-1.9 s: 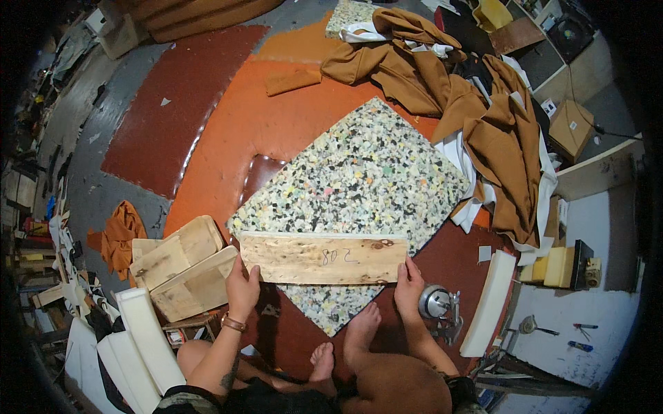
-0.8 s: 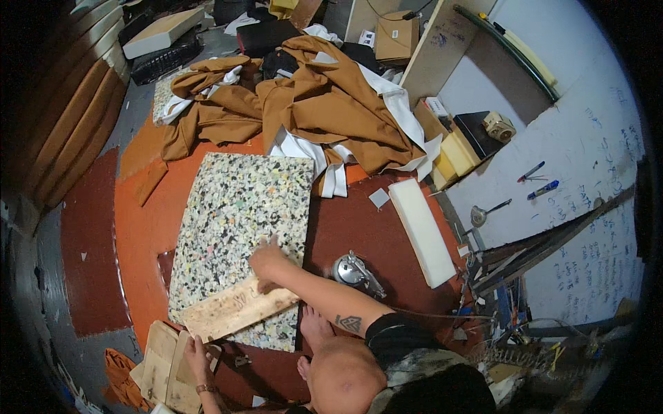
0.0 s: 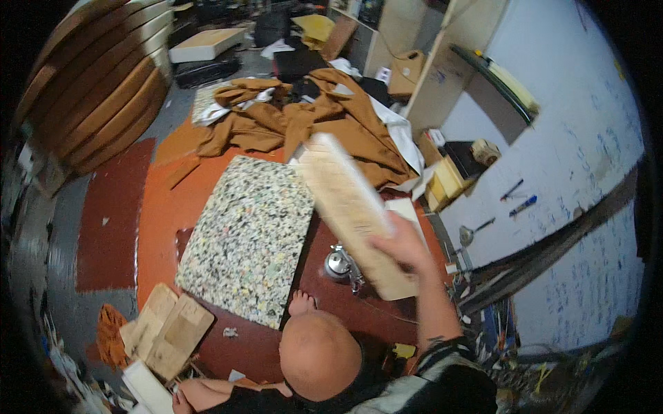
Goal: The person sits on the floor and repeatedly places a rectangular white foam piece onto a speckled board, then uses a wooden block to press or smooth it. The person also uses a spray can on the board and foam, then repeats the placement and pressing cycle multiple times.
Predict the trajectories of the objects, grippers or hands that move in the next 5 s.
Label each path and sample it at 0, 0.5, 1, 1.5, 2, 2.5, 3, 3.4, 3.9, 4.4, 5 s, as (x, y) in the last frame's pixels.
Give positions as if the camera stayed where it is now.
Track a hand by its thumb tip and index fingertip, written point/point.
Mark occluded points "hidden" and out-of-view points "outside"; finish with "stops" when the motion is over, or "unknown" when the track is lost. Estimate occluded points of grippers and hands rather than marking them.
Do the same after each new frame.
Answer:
wooden board with white foam backing: (352, 215) (428, 230) hidden hidden hidden (418, 231) stops
patchy wooden board: (179, 336) (179, 336) (179, 336) (179, 336) (179, 336) (179, 346) (181, 272) (250, 232) (247, 243) stops
metal spray gun: (341, 265) (341, 265) (341, 265) (341, 265) (341, 265) (341, 265) (341, 262) (335, 255) (321, 221) (314, 225) (298, 243)
left hand: (177, 390)/(174, 388) (198, 396)/(179, 394) (217, 390)/(195, 390) outside (173, 393)/(158, 396) (195, 351)/(174, 328) (196, 302)/(167, 268) (239, 253)/(222, 239) (182, 389)/(182, 393) (182, 383)/(187, 391) (181, 383)/(187, 392)
right hand: (365, 242)/(371, 220) (398, 238)/(403, 227) (221, 356)/(196, 345) (229, 321)/(218, 308) (323, 222)/(316, 224) (365, 300)/(372, 270) (352, 275)/(355, 259) (347, 263)/(343, 259) (325, 223)/(328, 215) (319, 222)/(321, 220) (304, 238)/(307, 232)

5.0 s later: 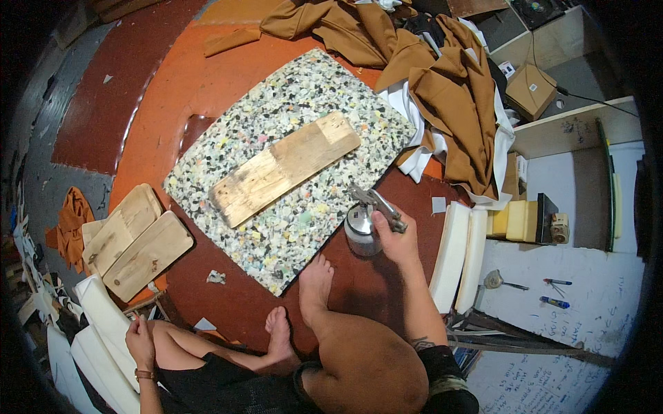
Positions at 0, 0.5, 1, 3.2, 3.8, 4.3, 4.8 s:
patchy wooden board: (285, 169) (285, 169) (285, 169) (285, 169) (285, 169) (285, 174) (299, 214)
metal spray gun: (368, 219) (385, 197) (320, 227) (393, 253) (398, 253) (404, 254) (404, 254)
white foam strip: (106, 323) (106, 323) (106, 323) (52, 327) (137, 259) (127, 256) (212, 246)
left hand: (141, 316)/(144, 323) (142, 316)/(145, 322) (143, 317)/(147, 323) (76, 359)/(71, 364) (149, 322)/(141, 307) (143, 323)/(136, 310) (166, 323)/(158, 299)
right hand: (374, 212)/(377, 202) (385, 195)/(393, 185) (320, 220)/(329, 207) (394, 276)/(403, 270) (312, 200)/(296, 156) (288, 169)/(262, 151) (301, 202)/(315, 164)

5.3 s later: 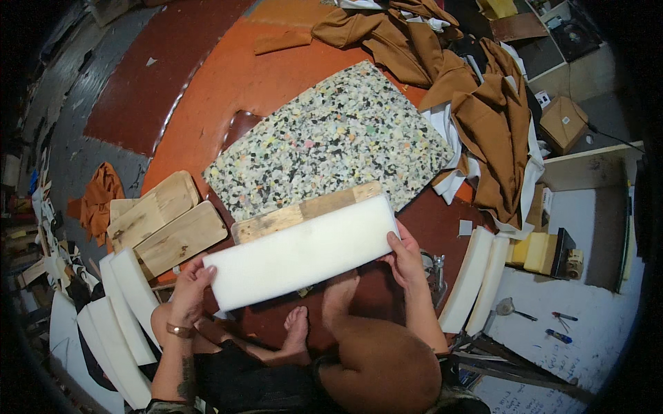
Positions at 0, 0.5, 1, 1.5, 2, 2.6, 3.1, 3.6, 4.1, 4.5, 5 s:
white foam strip: (304, 253) (309, 243) (306, 223) (309, 218) (310, 217) (310, 218) (310, 218) (310, 218) (308, 219) (308, 221) (303, 237)
left hand: (213, 269)/(212, 257) (231, 261)/(230, 255) (222, 238)/(225, 237) (217, 239)/(224, 238) (219, 234)/(226, 234) (218, 236)/(225, 237) (220, 234)/(228, 238) (219, 236)/(226, 239) (219, 235)/(225, 236) (232, 243)/(233, 240) (229, 256)/(227, 243)
right hand: (387, 234)/(386, 217) (392, 223)/(393, 212) (386, 200)/(387, 198) (384, 195)/(383, 195) (385, 193)/(383, 193) (385, 194)/(381, 194) (383, 195)/(382, 194) (384, 195)/(382, 194) (381, 195)/(382, 195) (376, 198)/(377, 203) (386, 225)/(390, 214)

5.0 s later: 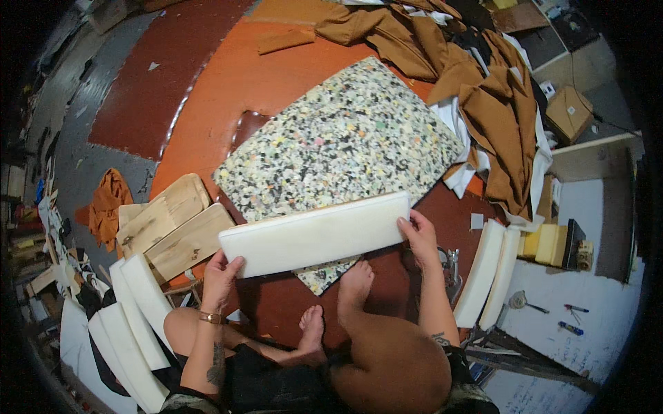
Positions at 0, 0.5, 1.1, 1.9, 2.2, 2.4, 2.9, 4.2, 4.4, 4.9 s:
metal spray gun: (449, 269) (449, 269) (449, 269) (449, 269) (449, 269) (449, 269) (449, 269) (449, 269) (449, 269) (436, 263)
white foam strip: (316, 236) (317, 229) (314, 230) (309, 217) (298, 229) (285, 240) (316, 225) (510, 268) stops
wooden board with dark knot: (190, 243) (190, 243) (190, 243) (190, 243) (190, 243) (190, 243) (190, 243) (190, 243) (192, 242) (177, 215)
left hand: (242, 258)/(239, 245) (246, 244)/(246, 247) (320, 250)/(314, 222) (243, 221)/(229, 215) (196, 220)/(225, 228) (170, 221)/(204, 222) (302, 249)/(286, 244) (199, 244)/(194, 221) (195, 243)/(195, 219) (170, 231)/(168, 216)
right hand: (398, 220)/(401, 209) (391, 209)/(398, 204) (343, 220)/(357, 189) (380, 205)/(397, 210) (372, 224)/(375, 221) (366, 245)/(370, 226) (434, 326)/(457, 294) (443, 261)/(454, 250) (439, 269)/(451, 258) (430, 275)/(443, 262)

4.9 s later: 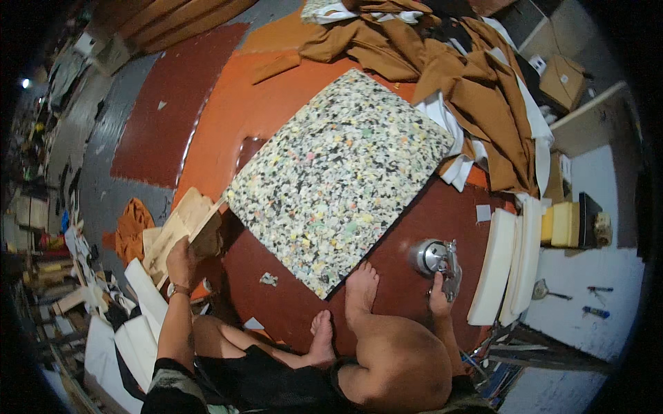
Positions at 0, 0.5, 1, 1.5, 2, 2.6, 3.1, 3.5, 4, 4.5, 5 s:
metal spray gun: (435, 260) (437, 257) (434, 238) (420, 218) (381, 238) (425, 213) (408, 242) (365, 264) (332, 278) (375, 234) (335, 242)
wooden board with dark knot: (195, 236) (328, 170) (334, 194) stops
left hand: (188, 249)/(186, 236) (315, 214)/(305, 170) (191, 316)/(183, 308) (192, 321)/(193, 319) (192, 322)/(194, 321) (192, 320)/(194, 320) (193, 320)/(193, 319) stops
right hand: (438, 274)/(450, 259) (434, 273)/(445, 259) (444, 237)/(440, 233) (428, 215)/(432, 205) (394, 234)/(397, 225) (440, 205)/(440, 209) (420, 242)/(423, 231) (382, 263)/(385, 249) (350, 285)/(351, 268) (395, 225)/(395, 225) (348, 241)/(358, 227)

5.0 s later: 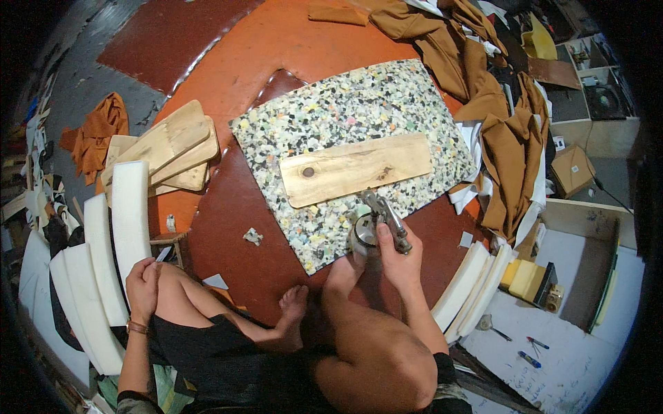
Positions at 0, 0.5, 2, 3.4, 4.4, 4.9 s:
metal spray gun: (374, 227) (348, 243) (407, 249) (400, 275) stops
white foam strip: (133, 228) (133, 228) (112, 212) (377, 189) (113, 195) (137, 207)
left hand: (152, 265)/(152, 262) (154, 265)/(152, 259) (128, 251)/(91, 223) (329, 240)/(352, 168) (95, 257)/(109, 246) (106, 275)/(117, 264)
right hand: (378, 227)/(384, 215) (355, 244)/(358, 230) (410, 252)/(416, 242) (444, 207)/(451, 183) (361, 179)/(354, 139) (362, 187)/(341, 143)

